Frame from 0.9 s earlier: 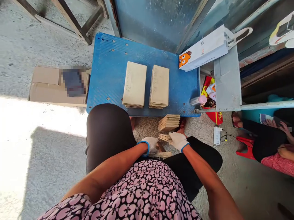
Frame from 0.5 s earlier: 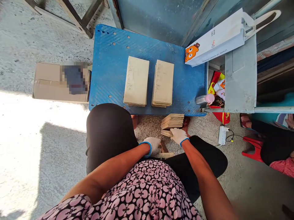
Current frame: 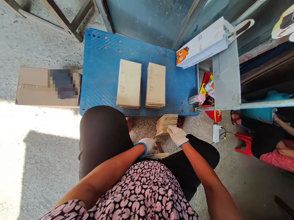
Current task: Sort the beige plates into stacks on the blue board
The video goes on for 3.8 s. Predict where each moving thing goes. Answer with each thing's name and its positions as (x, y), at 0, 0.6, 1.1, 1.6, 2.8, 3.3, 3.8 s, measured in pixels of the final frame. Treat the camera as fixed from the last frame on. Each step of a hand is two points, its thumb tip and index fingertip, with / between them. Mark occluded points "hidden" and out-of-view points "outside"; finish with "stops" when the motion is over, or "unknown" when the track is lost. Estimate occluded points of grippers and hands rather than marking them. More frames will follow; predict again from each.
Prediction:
left hand: (153, 152)/(154, 145) (150, 147)/(151, 141) (148, 145)/(150, 138) (150, 144)/(152, 136) (149, 143)/(152, 136) (153, 144)/(155, 140) (153, 108)/(151, 100)
right hand: (168, 130)/(168, 130) (157, 138)/(156, 136) (156, 137)/(156, 139) (157, 138)/(157, 138) (156, 134)/(155, 135) (155, 133)/(154, 135) (163, 106)/(165, 109)

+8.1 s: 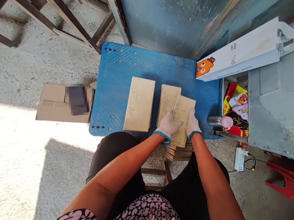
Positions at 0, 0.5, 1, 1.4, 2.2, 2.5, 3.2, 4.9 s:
bunch of beige plates: (182, 120) (178, 122) (181, 130) (179, 140) (165, 155) (160, 152) (162, 155) (166, 156)
left hand: (182, 122)/(175, 116) (180, 114)/(173, 107) (181, 134)/(181, 120) (172, 155)/(171, 139) (161, 162)/(164, 153) (151, 145)/(158, 141) (153, 138)/(158, 136) (159, 137)/(161, 134)
right hand: (192, 109)/(182, 112) (190, 112)/(182, 115) (189, 129)/(177, 136) (176, 146)/(179, 136) (163, 163)/(164, 149) (160, 158)/(162, 148) (159, 149)/(161, 141) unknown

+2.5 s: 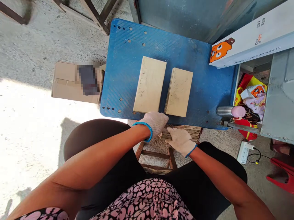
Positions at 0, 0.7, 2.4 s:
bunch of beige plates: (166, 134) (168, 138) (173, 137)
left hand: (158, 126)/(165, 124) (162, 119)/(167, 118) (167, 119)/(169, 117)
right hand: (166, 141)/(168, 132) (165, 134)/(166, 127) unknown

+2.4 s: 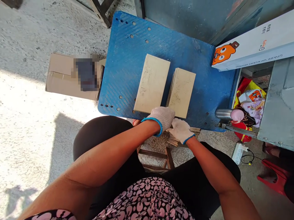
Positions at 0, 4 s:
bunch of beige plates: (181, 93) (187, 137)
left hand: (169, 120)/(170, 118) (170, 143)/(176, 137)

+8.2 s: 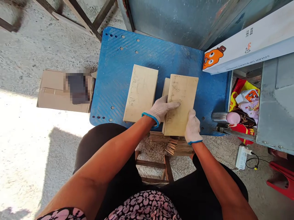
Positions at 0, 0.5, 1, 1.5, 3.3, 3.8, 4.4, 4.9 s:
bunch of beige plates: (181, 105) (183, 127) (188, 142) (159, 152) hidden hidden hidden hidden
left hand: (181, 104)/(178, 100) (187, 133)/(186, 126) (177, 156)/(181, 148) (167, 136)/(165, 133) (168, 117)/(164, 110) (168, 115)/(165, 110) (168, 111)/(164, 109) (170, 112)/(170, 110)
right hand: (191, 111)/(183, 115) (202, 118)/(206, 104) (189, 150)/(189, 142) (163, 161)/(167, 155) (177, 115)/(177, 115) (174, 113)/(173, 112) (179, 106)/(177, 111) (187, 104)/(182, 112)

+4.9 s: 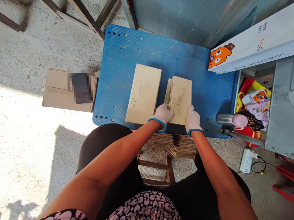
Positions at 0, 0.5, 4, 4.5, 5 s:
bunch of beige plates: (181, 100) (204, 106) (164, 153) hidden hidden
left hand: (173, 113)/(173, 110) (199, 117)/(196, 110) unknown
right hand: (191, 105)/(186, 113) (215, 120)/(206, 121) (175, 136)/(175, 135) unknown

